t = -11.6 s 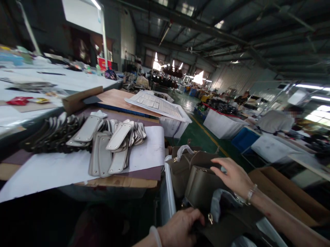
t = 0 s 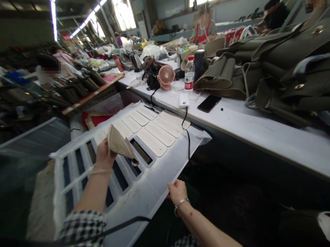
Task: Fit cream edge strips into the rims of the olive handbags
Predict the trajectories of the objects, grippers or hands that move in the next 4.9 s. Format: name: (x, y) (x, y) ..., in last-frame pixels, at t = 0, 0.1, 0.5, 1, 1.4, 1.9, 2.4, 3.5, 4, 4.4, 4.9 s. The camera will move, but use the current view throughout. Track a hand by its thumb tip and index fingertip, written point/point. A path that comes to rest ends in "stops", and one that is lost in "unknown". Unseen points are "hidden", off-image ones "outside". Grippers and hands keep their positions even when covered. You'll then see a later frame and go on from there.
cream oblong panel with olive divider: (121, 145) (122, 138) (225, 160) hidden hidden outside outside outside outside outside outside
olive handbag shell with open bottom: (304, 230) (304, 230) (304, 230) (304, 230) (304, 230) (304, 230) outside outside hidden hidden hidden
left hand: (113, 135)/(116, 133) (114, 128)/(114, 125) (224, 146)/(212, 136) unknown

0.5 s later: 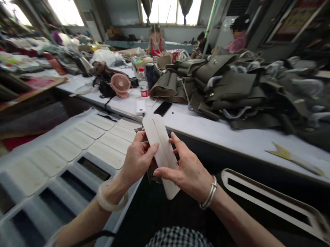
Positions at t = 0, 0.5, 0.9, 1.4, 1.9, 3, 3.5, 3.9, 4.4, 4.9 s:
cream oblong panel with olive divider: (161, 154) (301, 156) (313, 173) (281, 185) (262, 195) (272, 202) (275, 201) (277, 202) (278, 202) (279, 204)
olive handbag shell with open bottom: (271, 216) (271, 216) (271, 216) (271, 216) (250, 213) (255, 214) hidden hidden hidden hidden
left hand: (159, 143)/(152, 137) outside/(296, 141) (268, 167)/(261, 151) (247, 187)/(246, 177) (215, 171)/(221, 177) (215, 171)/(225, 176) (220, 169)/(228, 173) (221, 171)/(227, 173) (222, 171)/(229, 174) (225, 174)/(229, 174)
right hand: (156, 169)/(171, 134) (309, 186)/outside (323, 203)/outside (313, 212)/(302, 174) (297, 216)/(274, 186) (256, 192)/(243, 180) (244, 191)/(233, 182) (243, 189)/(235, 178) (246, 186)/(236, 176) (247, 188)/(235, 176)

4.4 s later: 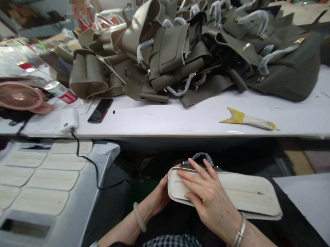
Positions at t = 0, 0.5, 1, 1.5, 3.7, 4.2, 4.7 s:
cream oblong panel with olive divider: (223, 193) (225, 193) (228, 194) (227, 193) (217, 190) (215, 187) (213, 185)
olive handbag shell with open bottom: hidden hidden hidden hidden (200, 172) (190, 171) (192, 169)
left hand: (167, 173)/(181, 168) (170, 176)/(181, 169) (171, 178)/(181, 172) (176, 178)/(182, 169) (252, 212)/(275, 210) (253, 208)/(265, 211) (251, 203)/(266, 208)

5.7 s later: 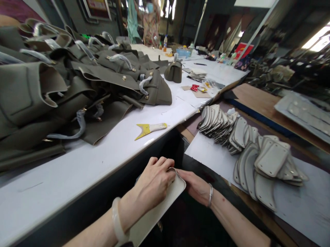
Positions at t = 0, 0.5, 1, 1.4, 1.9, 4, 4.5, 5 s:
cream oblong panel with olive divider: (154, 207) (154, 207) (147, 211) (144, 217) (149, 210) (147, 207) (148, 210) (153, 207)
olive handbag shell with open bottom: hidden hidden hidden (141, 191) (148, 186) (128, 198) (128, 204) (158, 228)
left hand: (168, 179)/(174, 180) (168, 172)/(174, 170) (163, 172)/(169, 170) (127, 204)/(137, 187) (135, 204)/(139, 192) (161, 186)/(167, 172) (158, 197)/(166, 182) (149, 197)/(156, 194)
right hand: (178, 171)/(168, 172) (174, 173)/(168, 174) (172, 176)/(168, 171) (173, 171)/(169, 168) (165, 175)/(159, 165) unknown

